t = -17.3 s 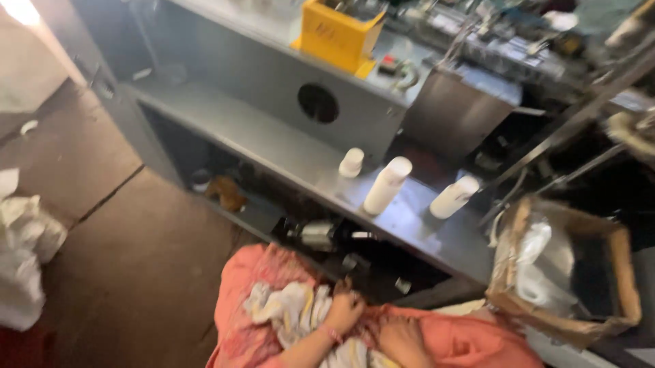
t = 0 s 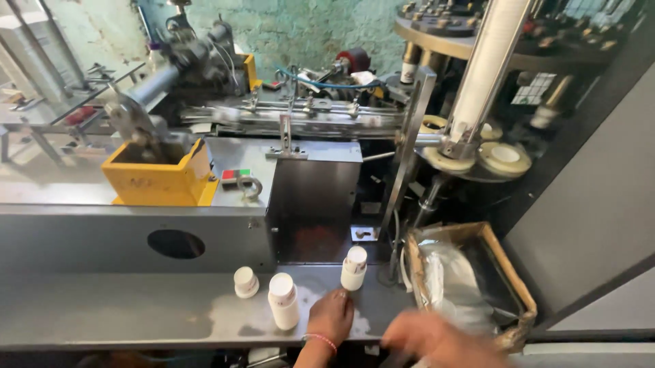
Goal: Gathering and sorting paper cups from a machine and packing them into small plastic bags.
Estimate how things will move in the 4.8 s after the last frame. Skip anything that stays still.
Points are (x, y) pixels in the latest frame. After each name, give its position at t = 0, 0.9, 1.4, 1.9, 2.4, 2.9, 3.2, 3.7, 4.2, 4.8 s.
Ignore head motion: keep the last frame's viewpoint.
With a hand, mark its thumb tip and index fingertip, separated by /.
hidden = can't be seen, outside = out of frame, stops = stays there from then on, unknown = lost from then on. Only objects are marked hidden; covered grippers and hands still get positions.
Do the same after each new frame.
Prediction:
long stack of white paper cups: (497, 36) outside (543, 28) outside (338, 344) (358, 285) (347, 297) (327, 283) (328, 276) (328, 273)
left hand: (350, 301)/(346, 300) (353, 308)/(352, 299) (354, 304)/(350, 298) (296, 286)/(339, 273) (230, 345)/(256, 327) (343, 348)/(326, 321) (343, 344)/(324, 317) (304, 334)/(304, 340) (315, 322)/(318, 334) (317, 316)/(324, 332)
right hand: (411, 362)/(386, 338) outside (458, 276)/(466, 243) outside (430, 347)/(421, 326) (397, 297)/(388, 254) (327, 340)/(319, 299) (308, 315)/(302, 282) (312, 314)/(308, 281) (313, 311)/(311, 276)

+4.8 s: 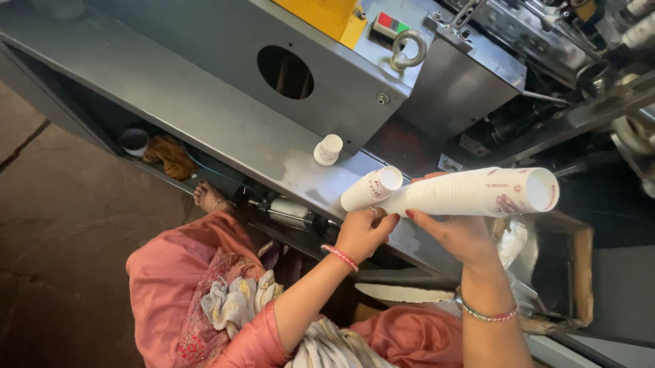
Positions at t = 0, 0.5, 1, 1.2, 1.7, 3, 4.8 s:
long stack of white paper cups: (466, 193) (482, 241) (412, 213) (413, 213) (418, 207) (401, 216) (394, 207)
left hand: (397, 216)/(389, 231) (370, 209)/(349, 210) (360, 219)/(362, 192) (357, 218)/(358, 195) (390, 224)/(376, 231) (387, 245)/(378, 247) outside
right hand: (410, 213)/(425, 182) (414, 242)/(430, 215) (374, 234)/(385, 212) (375, 233)/(385, 216) (415, 228)/(423, 193) (396, 231)/(409, 210) (425, 229)/(437, 224)

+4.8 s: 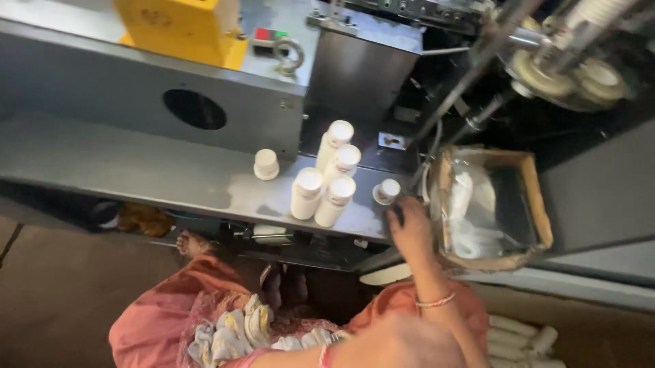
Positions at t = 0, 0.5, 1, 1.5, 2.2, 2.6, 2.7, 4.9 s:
small clear plastic bag: hidden hidden (462, 205) (469, 231) hidden hidden hidden hidden
right hand: (390, 211)/(400, 201) (389, 219)/(392, 208) (461, 209)/(461, 203) (505, 215)/(495, 209) (394, 268)/(388, 262) (379, 258)/(377, 264) (378, 263)/(377, 266) unknown

